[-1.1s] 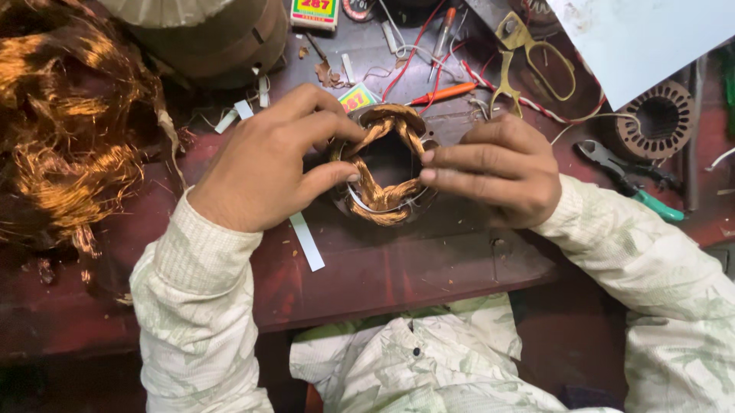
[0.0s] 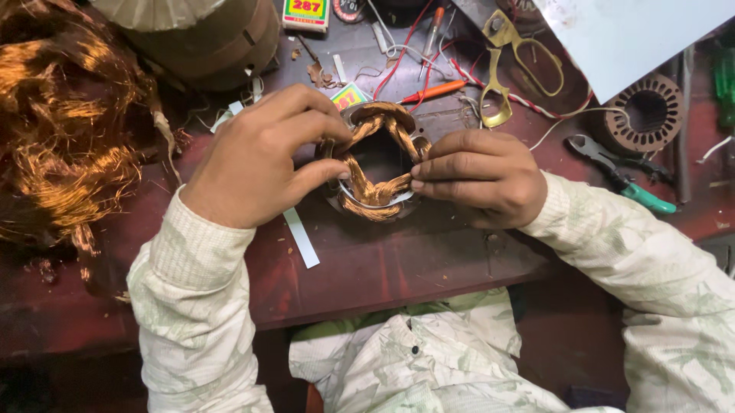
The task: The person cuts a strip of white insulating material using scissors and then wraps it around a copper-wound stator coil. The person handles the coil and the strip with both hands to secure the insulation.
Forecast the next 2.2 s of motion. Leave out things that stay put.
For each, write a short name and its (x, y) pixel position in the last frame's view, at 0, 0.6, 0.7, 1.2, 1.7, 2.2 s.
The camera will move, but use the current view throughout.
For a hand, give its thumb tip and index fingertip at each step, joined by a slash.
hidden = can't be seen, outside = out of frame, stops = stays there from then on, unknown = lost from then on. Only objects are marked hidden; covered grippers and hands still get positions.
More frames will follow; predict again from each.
white insulating strip: (374, 206) (369, 209) (368, 207) (373, 204) (375, 204) (390, 205)
left hand: (343, 172)/(342, 135) (336, 165)/(326, 150) (336, 161)/(329, 145) (326, 183)/(354, 166) (370, 233)/(376, 173) (377, 229)/(372, 187)
right hand: (451, 183)/(417, 180) (447, 188)/(417, 182) (445, 187)/(417, 180) (445, 188)/(419, 183) (439, 188)/(420, 181) (428, 201)/(423, 187)

